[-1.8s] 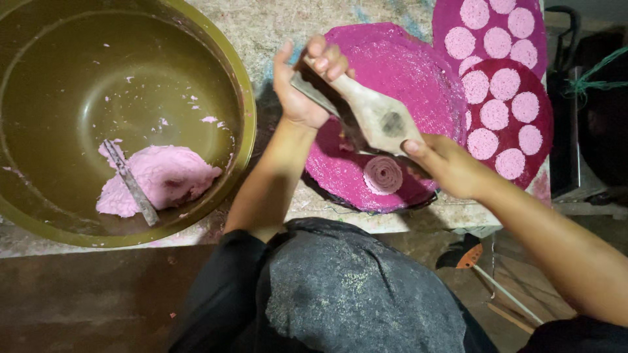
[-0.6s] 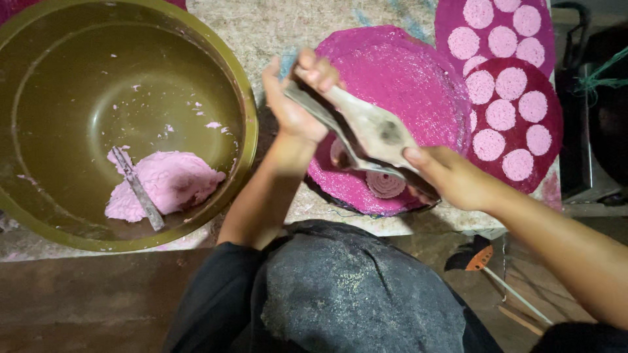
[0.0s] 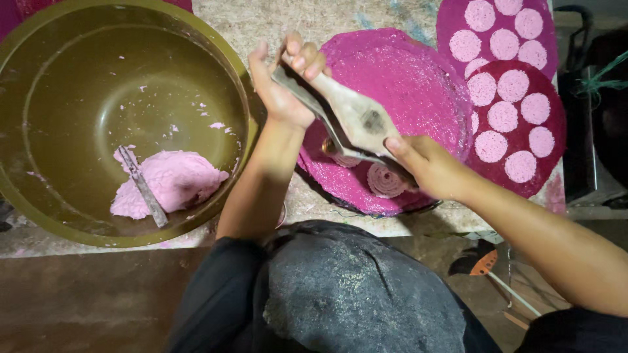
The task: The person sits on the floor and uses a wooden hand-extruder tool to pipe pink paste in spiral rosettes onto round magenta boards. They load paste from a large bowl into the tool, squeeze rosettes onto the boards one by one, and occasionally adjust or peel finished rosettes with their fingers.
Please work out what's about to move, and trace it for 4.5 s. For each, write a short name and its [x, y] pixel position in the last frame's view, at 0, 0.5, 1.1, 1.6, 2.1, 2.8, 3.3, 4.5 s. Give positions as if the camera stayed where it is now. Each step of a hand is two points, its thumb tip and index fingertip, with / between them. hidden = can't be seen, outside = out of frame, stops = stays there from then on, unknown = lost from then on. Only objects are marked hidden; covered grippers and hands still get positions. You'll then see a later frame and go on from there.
wooden hand extruder: [355, 120] [407, 109] [393, 91] [377, 90] [419, 109] [453, 136] [462, 146] [446, 156]
left hand: [261, 44]/[290, 56] [331, 22]/[358, 38] outside [340, 112]/[342, 90] [322, 152]/[324, 143] [308, 165]/[319, 146] [347, 176]/[355, 164] [419, 241]/[456, 214]
right hand: [392, 140]/[395, 169] [443, 134]/[442, 159] [424, 117]/[421, 144] [408, 115]/[405, 138] [456, 151]/[411, 151] [482, 180]/[428, 162] [488, 191]/[439, 165] [424, 206]/[407, 224]

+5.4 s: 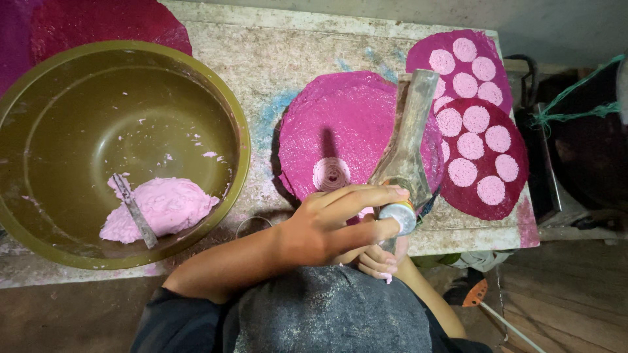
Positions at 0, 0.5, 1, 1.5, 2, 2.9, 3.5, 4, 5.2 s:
wooden hand extruder: [404, 176] [408, 181] [430, 155] [346, 160] [339, 134] [347, 131] [352, 133] [369, 101] [439, 132]
round magenta board: [358, 145] [358, 145] [362, 153] stops
left hand: [378, 236]/[394, 223] [372, 229]/[369, 185] [291, 150]/[293, 136] [263, 97]/[307, 86] [255, 82]/[279, 99] [263, 81]/[285, 95] [274, 80]/[293, 92] [314, 78]/[347, 89] [321, 101]/[323, 103]
right hand: [396, 224]/[383, 237] [409, 195]/[374, 224] [466, 178]/[404, 187] [387, 166]/[383, 203] [364, 146]/[372, 160] [377, 140]/[384, 155] [381, 137]/[389, 158] [399, 116]/[402, 142] [465, 164]/[427, 171]

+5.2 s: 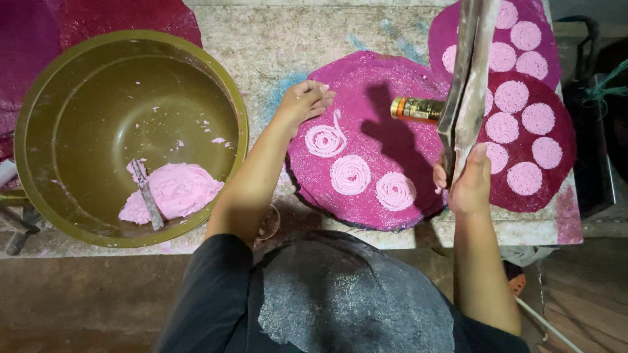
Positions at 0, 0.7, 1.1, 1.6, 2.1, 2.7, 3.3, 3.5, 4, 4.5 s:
wooden hand extruder: [459, 110] [463, 142] [476, 143] [498, 147] [365, 122] [110, 300] [131, 205] [134, 191] [152, 183] [135, 187]
loosely coiled pink paste rosette: [325, 140] [320, 152] [317, 122] [192, 138] hidden hidden hidden hidden hidden hidden
left hand: [329, 81]/[333, 83] [313, 166]/[318, 146] [312, 129]/[316, 111] [182, 148]/[188, 132] [186, 187]/[184, 166] [133, 285]/[162, 254] [133, 225]/[160, 213] [175, 219]/[188, 195] [154, 219]/[158, 189] [139, 217]/[138, 193]
right hand: [488, 146]/[446, 155] [486, 180]/[446, 179] [497, 181]/[454, 180] [520, 188]/[478, 183] [373, 171]/[367, 171] [121, 322]/[160, 277] [195, 147]/[170, 143] [157, 188]/[108, 139] [135, 171]/[114, 162] [108, 196]/[87, 172]

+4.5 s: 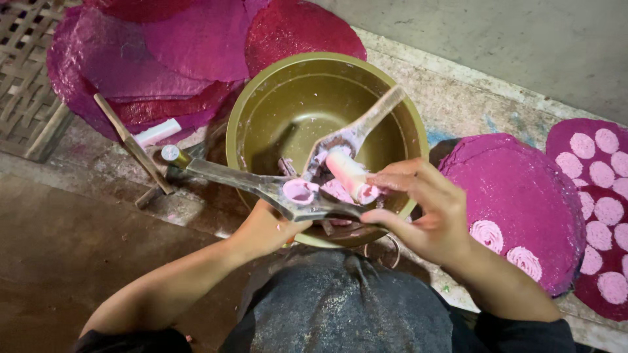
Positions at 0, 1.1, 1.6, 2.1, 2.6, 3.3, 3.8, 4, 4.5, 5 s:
wooden hand extruder: [314, 191] [256, 176] [262, 173] [292, 165] [276, 155] [292, 155] [254, 108] [276, 110] [305, 144] [297, 148]
flat metal spatula: [289, 169] [338, 164] [321, 202] [357, 169] [329, 173] [319, 172] [329, 172] [332, 149] [329, 155] [320, 160]
left hand: [310, 219]/[313, 197] [283, 188]/[273, 176] [288, 187]/[276, 174] [307, 184]/[301, 155] [286, 171]/[276, 135] [295, 164]/[298, 136] [274, 120]/[257, 95] [282, 118]/[271, 92] [312, 154]/[296, 108] [302, 168]/[299, 124]
right hand: [366, 203]/[374, 179] [356, 176]/[342, 166] [344, 225]/[340, 210] [388, 171]/[382, 166] [404, 177]/[385, 167] [355, 188]/[343, 174] [344, 187]/[336, 167] [340, 164]/[336, 149] [351, 165]/[344, 160] [368, 178]/[356, 162]

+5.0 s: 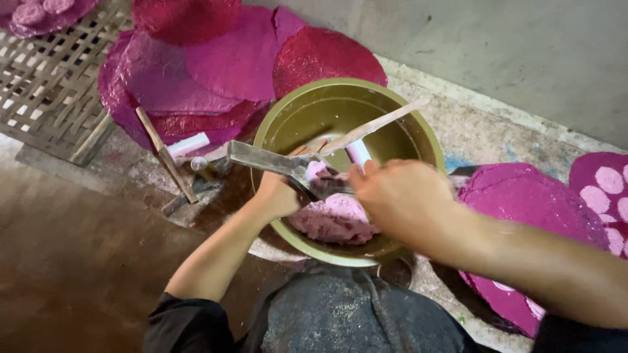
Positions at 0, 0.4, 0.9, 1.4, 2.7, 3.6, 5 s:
wooden hand extruder: [316, 165] [268, 139] [232, 111] [491, 271] [592, 311] [540, 254] [552, 235]
flat metal spatula: [339, 177] [339, 160] [306, 199] [324, 222] stops
round magenta board: [530, 247] [530, 247] [530, 247] [530, 247] [505, 243] [534, 248] [534, 248]
left hand: [320, 184]/[319, 143] [293, 151]/[279, 128] [255, 130]/[241, 113] [454, 296]/[471, 259] [460, 232]/[447, 214] [493, 182]/[505, 186] [510, 155]/[525, 164]
right hand: [384, 198]/[372, 181] [387, 189]/[373, 160] [331, 219]/[319, 198] [579, 294]/[623, 231] outside/[568, 329] [581, 289]/[533, 304] [581, 271]/[559, 297]

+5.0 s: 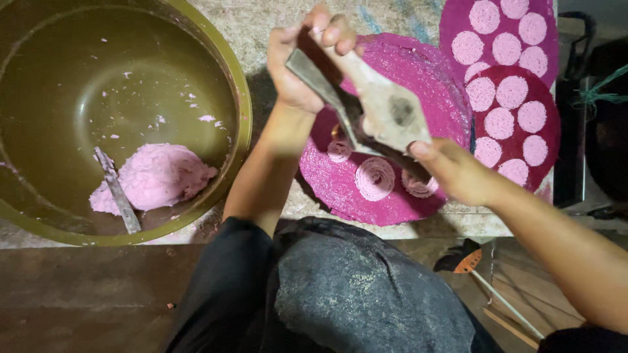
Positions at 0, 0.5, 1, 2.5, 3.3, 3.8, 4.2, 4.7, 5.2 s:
wooden hand extruder: [378, 116] [406, 118] [370, 136] [433, 130] [485, 155] [427, 146] [392, 129] [380, 118] [389, 107]
left hand: [291, 25]/[313, 33] [325, 36]/[350, 39] [283, 55]/[306, 61] [327, 120]/[334, 111] [328, 91]/[330, 76] [332, 126]/[300, 81] [301, 45]/[329, 63] [291, 29]/[315, 54] [295, 14]/[323, 38]
right hand: [419, 145]/[414, 174] [448, 147]/[436, 183] [415, 162]/[406, 203] [465, 173]/[425, 162] [515, 211]/[465, 176] [476, 182]/[423, 182] [434, 152]/[423, 184] [413, 144]/[414, 167] [424, 136]/[424, 163]

